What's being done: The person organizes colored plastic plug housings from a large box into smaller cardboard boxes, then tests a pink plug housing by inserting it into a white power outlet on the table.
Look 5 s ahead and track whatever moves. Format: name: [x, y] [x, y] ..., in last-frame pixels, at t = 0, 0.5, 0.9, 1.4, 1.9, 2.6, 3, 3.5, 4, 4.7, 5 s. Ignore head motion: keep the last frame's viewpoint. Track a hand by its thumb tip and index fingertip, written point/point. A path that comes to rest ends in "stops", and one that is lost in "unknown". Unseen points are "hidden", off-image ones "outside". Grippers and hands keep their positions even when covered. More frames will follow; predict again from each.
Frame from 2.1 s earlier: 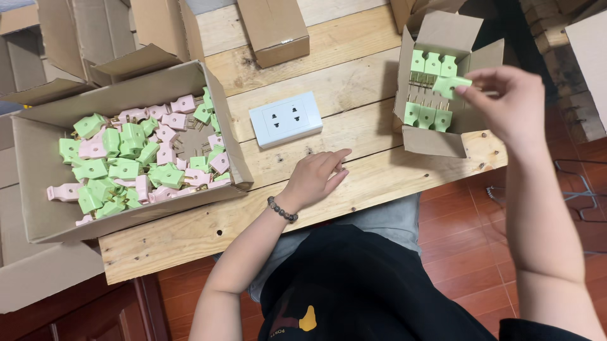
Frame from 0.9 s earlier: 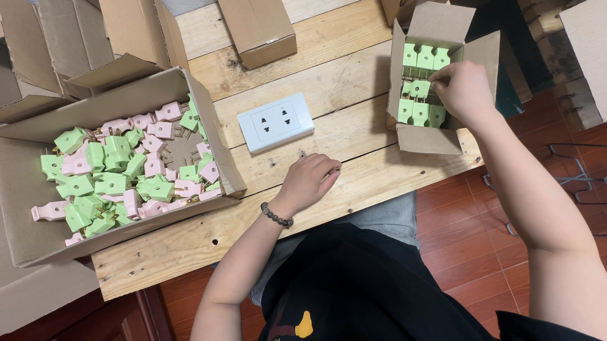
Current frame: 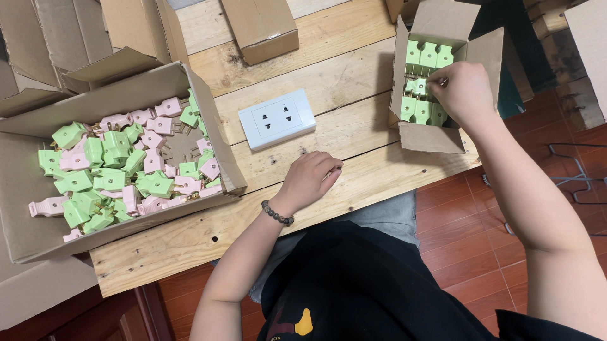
small cardboard box of green plugs: [432, 81] [432, 81] [432, 81] [432, 81] [432, 81] [432, 81] [431, 84] [405, 125] [362, 175] [337, 176] [336, 173]
white power outlet: [277, 119] [277, 119] [277, 119] [277, 119] [277, 119] [277, 119] [275, 122] [268, 110] [256, 113] stops
left hand: [338, 171]/[339, 168] [338, 171]/[339, 168] [338, 171]/[339, 169] [339, 171]/[340, 168] [339, 171]/[340, 168] [339, 172]/[340, 169] [319, 154]/[317, 147] [322, 131]/[307, 106] [305, 174]/[299, 156] [335, 257]/[302, 192] [316, 204]/[295, 177]
right hand: [431, 84]/[427, 81] [428, 81]/[428, 82] [428, 65]/[432, 59] [432, 65]/[434, 62] [435, 85]/[426, 88] [429, 68]/[436, 61] [371, 128]/[395, 95] [411, 183]/[399, 167] [408, 204]/[396, 206] [366, 208]/[385, 163] [367, 187]/[378, 153]

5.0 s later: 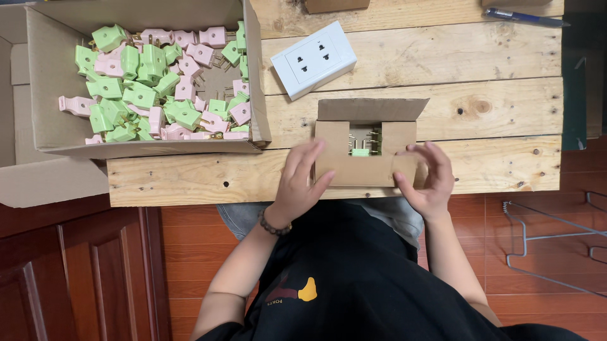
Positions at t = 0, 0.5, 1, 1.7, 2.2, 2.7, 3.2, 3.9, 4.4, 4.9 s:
small cardboard box of green plugs: [366, 152] [362, 151] [370, 161] outside outside outside stops
left hand: [337, 176]/[325, 143] [332, 172]/[337, 142] [325, 189]/[343, 180] outside outside outside outside outside outside outside
right hand: [393, 175]/[418, 144] [389, 171]/[402, 132] [392, 199]/[397, 155] [445, 146]/[462, 119] [449, 141]/[453, 121] [439, 139]/[437, 128] [427, 135]/[423, 133] [425, 135]/[422, 133] [425, 136]/[420, 134] [424, 135]/[416, 135]

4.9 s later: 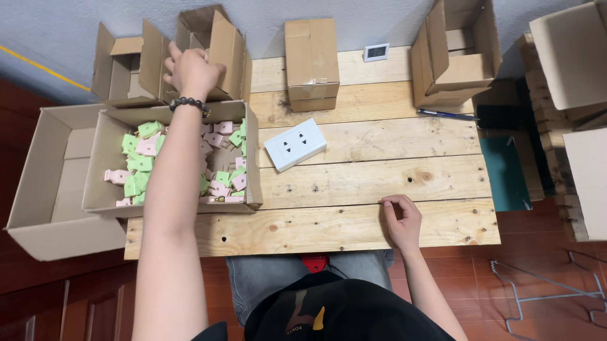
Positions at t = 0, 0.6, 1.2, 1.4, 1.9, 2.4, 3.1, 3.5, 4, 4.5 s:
empty small cardboard box: [211, 52] [216, 53] [218, 52] [211, 33] [331, 113] [357, 200] [345, 217] [346, 212] [345, 205] [344, 213]
left hand: [220, 73]/[210, 75] [227, 68]/[215, 73] [224, 65]/[208, 70] [221, 55]/[202, 58] [306, 161]/[283, 153] [340, 232]/[339, 217] [329, 257]/[326, 199] [328, 251]/[321, 191] [332, 253]/[321, 189] [328, 249]/[326, 192]
right hand: [387, 202]/[381, 202] [366, 236]/[371, 227] [333, 212]/[335, 201] [325, 221]/[325, 209] [319, 281]/[316, 267] [382, 224]/[378, 215] [367, 267]/[377, 203] [366, 253]/[376, 184] stops

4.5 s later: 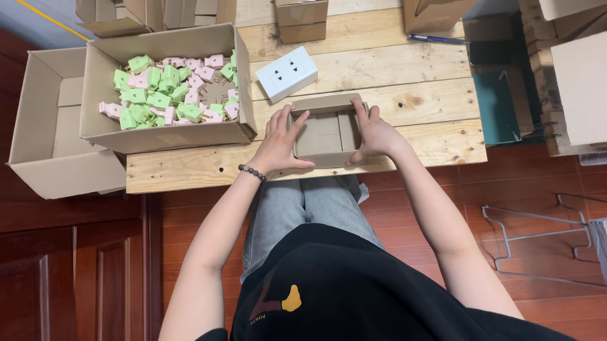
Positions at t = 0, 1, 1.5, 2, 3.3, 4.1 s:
empty small cardboard box: [327, 133] [329, 126] [374, 93] [399, 68] [404, 72] [404, 72]
pink plug housing: [205, 73] [205, 73] [205, 73] [205, 73] [214, 72] [215, 168]
left hand: [312, 168]/[308, 111] [310, 166]/[309, 110] [324, 143]/[309, 97] [314, 157]/[305, 118] [203, 66]/[210, 65] [224, 181]/[217, 156]
right hand: [350, 170]/[356, 99] [357, 163]/[356, 97] [379, 154]/[412, 90] [375, 110]/[437, 86] [346, 150]/[342, 147] [285, 102]/[270, 57]

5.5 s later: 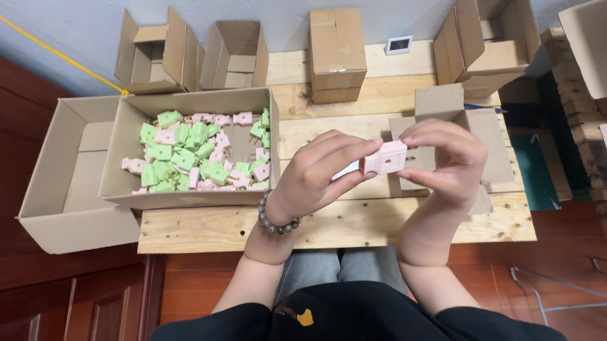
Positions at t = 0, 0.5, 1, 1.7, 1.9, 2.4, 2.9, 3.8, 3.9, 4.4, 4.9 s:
pink plug housing: [384, 158] [376, 148] [366, 146] [363, 141] [358, 146] [357, 137] [364, 145] [356, 143] [355, 141] [353, 136] [355, 132]
left hand: [373, 170]/[381, 143] [361, 160]/[365, 130] [353, 170]/[349, 135] [348, 161]/[346, 126] [346, 151]/[351, 119] [350, 157]/[346, 120] [364, 154]/[361, 127] [357, 166]/[337, 127] [356, 164]/[334, 129] [350, 143]/[349, 113] [349, 156]/[339, 113]
right hand: [392, 174]/[407, 147] [385, 163]/[393, 132] [385, 167]/[386, 132] [371, 162]/[384, 126] [372, 159]/[377, 134] [371, 156]/[380, 122] [365, 150]/[365, 119] [372, 164]/[372, 140] [386, 169]/[370, 142] [358, 163]/[363, 139] [374, 149]/[373, 128]

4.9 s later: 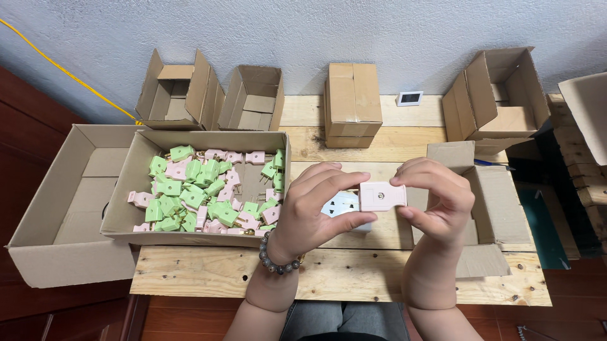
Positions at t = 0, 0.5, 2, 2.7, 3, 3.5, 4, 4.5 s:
pink plug housing: [382, 196] [379, 193] [359, 223] [350, 202] [351, 202] [354, 204] [357, 206] [333, 206]
left hand: [376, 220]/[368, 178] [360, 194]/[366, 182] [380, 247]/[352, 207] [355, 204]/[354, 195] [351, 206]/[349, 197] [357, 195]/[357, 199] [351, 210]/[354, 192] [332, 203]/[338, 205]
right hand: [398, 212]/[396, 189] [391, 198]/[394, 187] [401, 200]/[373, 193] [350, 231]/[369, 188] [351, 231]/[367, 188] [348, 229]/[361, 194] stops

